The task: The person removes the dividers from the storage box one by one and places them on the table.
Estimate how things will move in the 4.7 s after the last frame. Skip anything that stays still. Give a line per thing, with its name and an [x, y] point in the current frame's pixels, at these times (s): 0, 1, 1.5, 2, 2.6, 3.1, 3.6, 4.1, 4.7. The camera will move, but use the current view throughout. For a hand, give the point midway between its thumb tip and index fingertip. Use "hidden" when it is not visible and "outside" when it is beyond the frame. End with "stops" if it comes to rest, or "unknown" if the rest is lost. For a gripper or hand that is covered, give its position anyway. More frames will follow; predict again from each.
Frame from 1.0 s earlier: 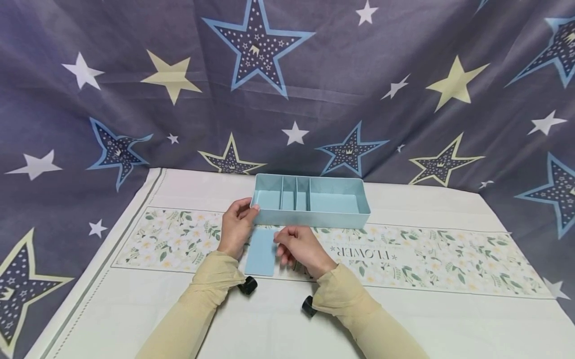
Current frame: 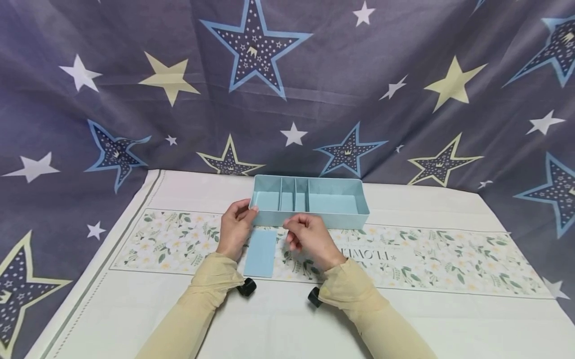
right hand: [278, 224] [283, 215] [284, 210] [294, 199] [298, 194] stops

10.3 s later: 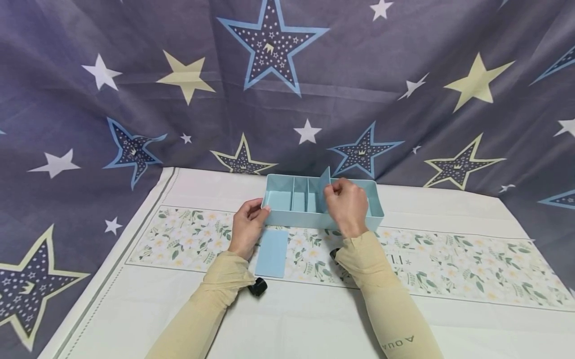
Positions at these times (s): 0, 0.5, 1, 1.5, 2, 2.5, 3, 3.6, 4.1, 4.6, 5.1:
light blue plastic divider: [323, 188] [324, 187] [324, 186] [318, 196] [313, 198] [310, 200] [309, 204] [306, 213] [306, 218] [306, 224] [306, 232]
right hand: [323, 188] [325, 187] [327, 184] [323, 190] [316, 194] [313, 198] [313, 204] [310, 212] [311, 217] [310, 223] [310, 231]

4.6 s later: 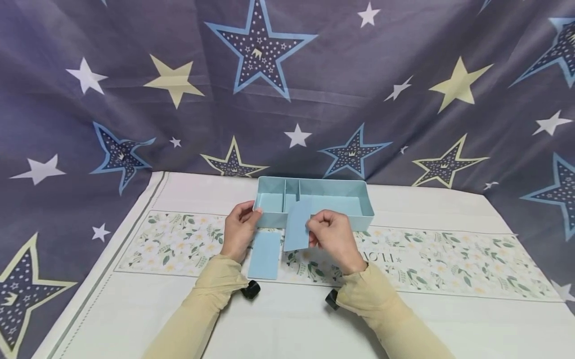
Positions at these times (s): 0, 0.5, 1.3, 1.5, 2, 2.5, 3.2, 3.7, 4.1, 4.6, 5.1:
light blue plastic divider: [297, 225] [298, 234] [299, 248] [297, 252] [295, 254] stops
right hand: [302, 224] [302, 232] [302, 247] [300, 249] [297, 250] [297, 251] [296, 252] [297, 253] [299, 253] [302, 255] [303, 256]

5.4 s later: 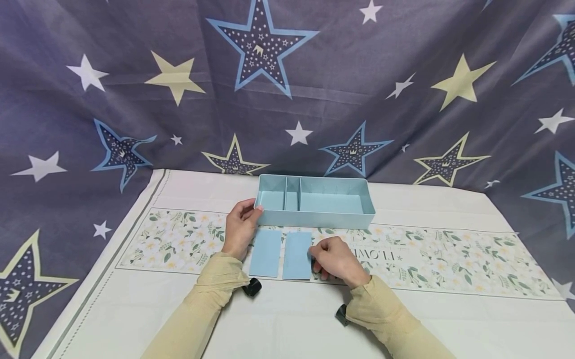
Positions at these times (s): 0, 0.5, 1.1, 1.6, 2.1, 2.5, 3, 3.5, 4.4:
right hand: [304, 254] [304, 255] [303, 255] [303, 255] [303, 250] [302, 238] [303, 222] [303, 213] [302, 200]

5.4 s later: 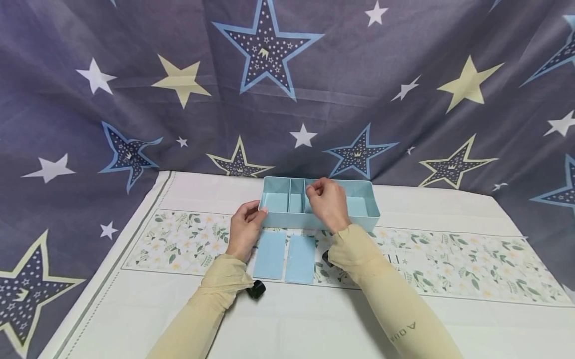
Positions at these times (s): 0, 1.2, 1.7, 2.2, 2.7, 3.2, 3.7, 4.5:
right hand: [302, 188] [298, 198] stops

